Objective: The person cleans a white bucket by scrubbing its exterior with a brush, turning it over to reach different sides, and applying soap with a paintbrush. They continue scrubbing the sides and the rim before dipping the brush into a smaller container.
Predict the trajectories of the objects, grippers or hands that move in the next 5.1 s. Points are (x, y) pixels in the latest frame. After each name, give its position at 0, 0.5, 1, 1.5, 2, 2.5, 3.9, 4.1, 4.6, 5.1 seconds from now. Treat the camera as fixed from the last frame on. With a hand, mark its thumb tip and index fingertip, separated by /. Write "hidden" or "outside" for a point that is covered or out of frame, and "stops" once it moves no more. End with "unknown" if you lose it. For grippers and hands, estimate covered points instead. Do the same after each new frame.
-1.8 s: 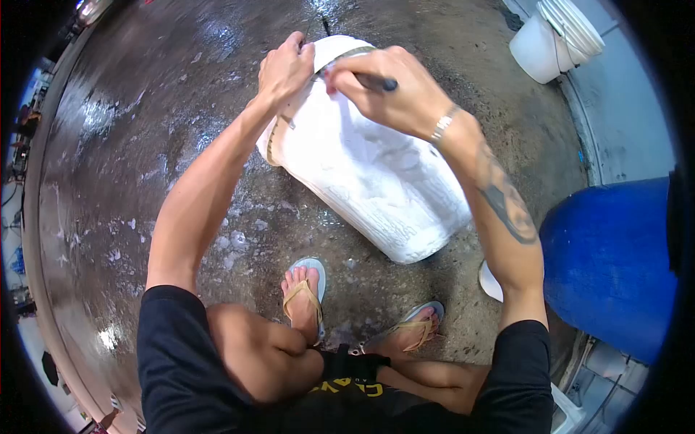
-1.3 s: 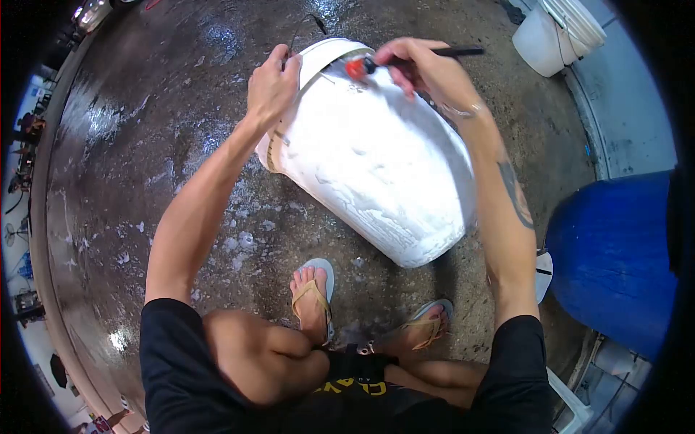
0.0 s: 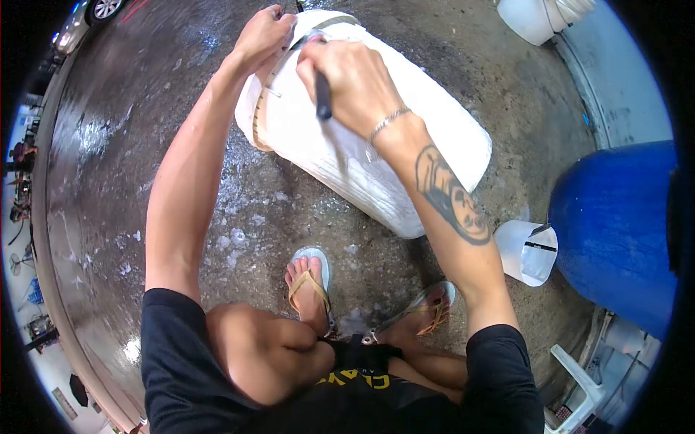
large soapy white bucket: (362, 130) (360, 129) (360, 136) (370, 119) (376, 112) (386, 116) (383, 116) (395, 106) (397, 105) (399, 99)
black-handled paintbrush with red collar: (320, 76) (367, 69) (329, 81) (301, 115) (325, 124) (332, 73) (362, 21) (417, 40) (409, 70) (397, 112)
left hand: (292, 13)/(280, 9) (279, 20)/(275, 15) (280, 19)/(280, 20) (296, 14)/(295, 20) (306, 7)/(304, 18) outside/(327, 4) (305, 43)/(273, 33) (329, 30)/(289, 18) (324, 28)/(293, 16) (303, 29)/(290, 24)
right hand: (304, 56)/(310, 59) (336, 53)/(319, 71) (295, 87)/(285, 102) (273, 101)/(282, 102) (303, 115)/(312, 112) (310, 59)/(318, 67) (349, 11)/(352, 23) (403, 37)/(403, 37) (410, 12)/(406, 14) (381, 83)/(381, 89)

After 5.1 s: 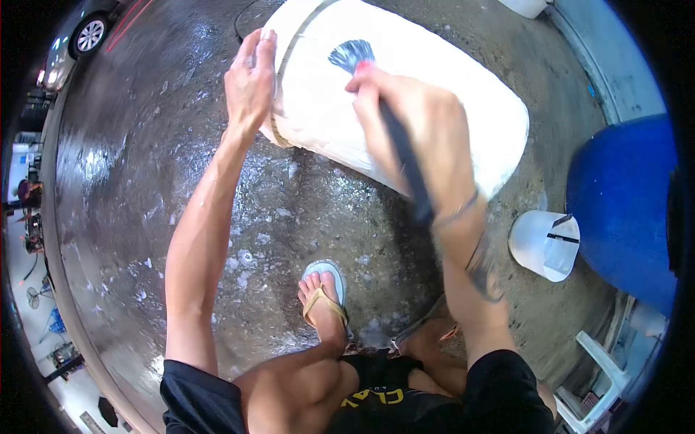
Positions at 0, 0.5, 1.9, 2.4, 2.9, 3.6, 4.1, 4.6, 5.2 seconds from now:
large soapy white bucket: (393, 95) (401, 104) (400, 108) (396, 105) (396, 105) (395, 100) (406, 97) stops
black-handled paintbrush with red collar: (387, 117) (373, 72) (374, 42) (361, 42) (360, 50) (378, 72) (425, 119) (381, 101) (408, 129)
left hand: (269, 34)/(258, 30) (272, 33)/(272, 25) (261, 48)/(261, 39) (264, 40)/(267, 33) (270, 32)/(275, 26) (278, 24)/(276, 21) (296, 9)/(302, 18) (291, 5)/(296, 12) (288, 8)/(288, 13)
right hand: (362, 84)/(364, 91) (346, 56)/(325, 61) (333, 41)/(324, 64) (312, 37)/(306, 62) (315, 60)/(301, 79) (333, 67)/(317, 76) (391, 86)/(366, 86) (354, 66)/(333, 65) (385, 83)/(361, 81)

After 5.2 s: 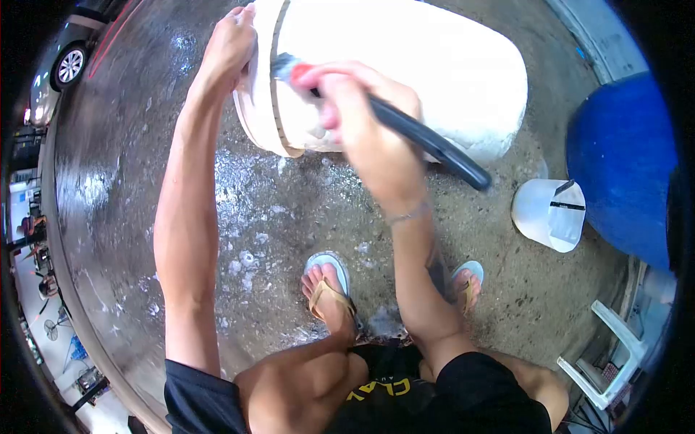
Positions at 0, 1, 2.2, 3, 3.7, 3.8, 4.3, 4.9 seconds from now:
black-handled paintbrush with red collar: (371, 106) (369, 42) (341, 106) (346, 113) (359, 80) (363, 106) (362, 76) (370, 67)
left hand: (244, 8)/(248, 13) (252, 11)/(254, 16) outside outside outside outside outside outside
right hand: (339, 62)/(314, 65) (350, 1)/(324, 7) (324, 71)/(301, 78) (328, 78)/(308, 82) (352, 48)/(329, 46) (355, 70)/(331, 67) (352, 48)/(329, 46) (356, 35)/(328, 42)

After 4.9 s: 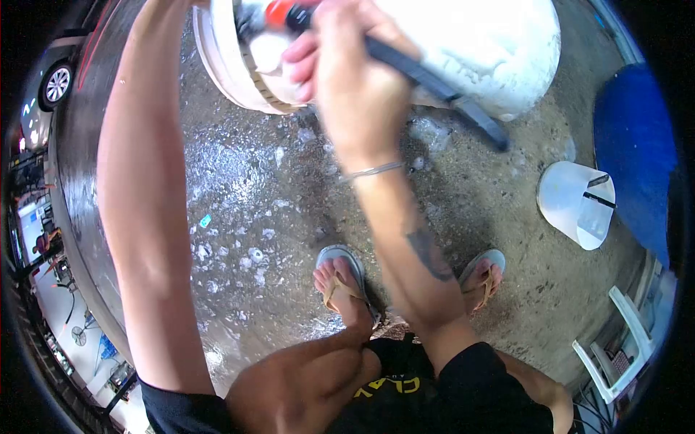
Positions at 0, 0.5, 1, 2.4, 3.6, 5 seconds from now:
large soapy white bucket: (378, 43) (374, 50) (374, 53) (378, 35) (350, 43) (341, 48)
black-handled paintbrush with red collar: (361, 46) (249, 7) (258, 28) outside outside (310, 67)
left hand: outside outside outside outside (215, 55)/(196, 59) (166, 79)/(188, 84)
right hand: (331, 1)/(292, 17) outside/(251, 1) (236, 14)/(245, 47) outside/(246, 25) outside (232, 40)/(227, 53)

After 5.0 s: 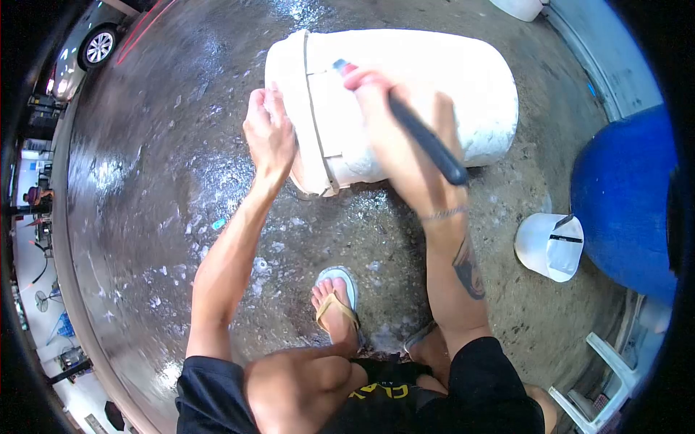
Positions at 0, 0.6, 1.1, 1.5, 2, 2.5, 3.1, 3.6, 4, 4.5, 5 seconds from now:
large soapy white bucket: (389, 104) (389, 105) (386, 108) (384, 110) (378, 110) (377, 109) (376, 117) (386, 110) stops
black-handled paintbrush with red collar: (393, 109) (377, 126) (381, 118) (339, 169) (393, 88) (391, 79) (387, 44) (467, 106) (439, 129) (381, 125) (375, 144)
left hand: (273, 83)/(278, 94) (273, 93)/(277, 104) (275, 100)/(279, 110) (276, 103)/(279, 115) (276, 116)/(284, 124) (278, 117)/(284, 127) (281, 130)/(283, 135) (268, 97)/(276, 104) (271, 65)/(264, 69) (266, 55)/(268, 63) (272, 56)/(268, 64)
right hand: (365, 83)/(354, 87) (365, 91)/(344, 99) (346, 97)/(345, 77) (325, 126)/(324, 100) (333, 113)/(342, 110) (325, 103)/(337, 104) (345, 85)/(343, 82) (439, 83)/(427, 80) (422, 105)/(402, 100) (367, 90)/(346, 86) (367, 101)/(347, 103)

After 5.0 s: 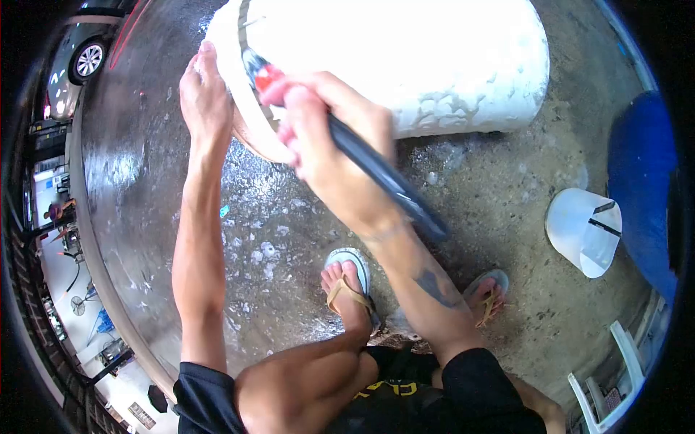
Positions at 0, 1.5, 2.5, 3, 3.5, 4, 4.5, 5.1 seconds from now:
large soapy white bucket: (376, 63) (376, 72) (371, 88) (368, 90) (369, 92) (369, 96) (368, 90) (379, 72)
black-handled paintbrush with red collar: (335, 130) (349, 166) (277, 83) (261, 85) (268, 71) (252, 66) (305, 90) (430, 158)
left hand: (207, 40)/(217, 46) (208, 35)/(218, 39) (203, 82)/(222, 77) (205, 85)/(225, 83) (208, 94)/(225, 87) (209, 105)/(226, 96) (206, 88)/(223, 81) (211, 39)/(229, 44)
right hand: (308, 71)/(285, 79) (328, 121)/(302, 123) (257, 53)/(282, 110) (240, 86)/(274, 125) (246, 64)/(274, 113) (235, 43)/(256, 93) (259, 107)/(277, 143) (393, 139)/(367, 146)

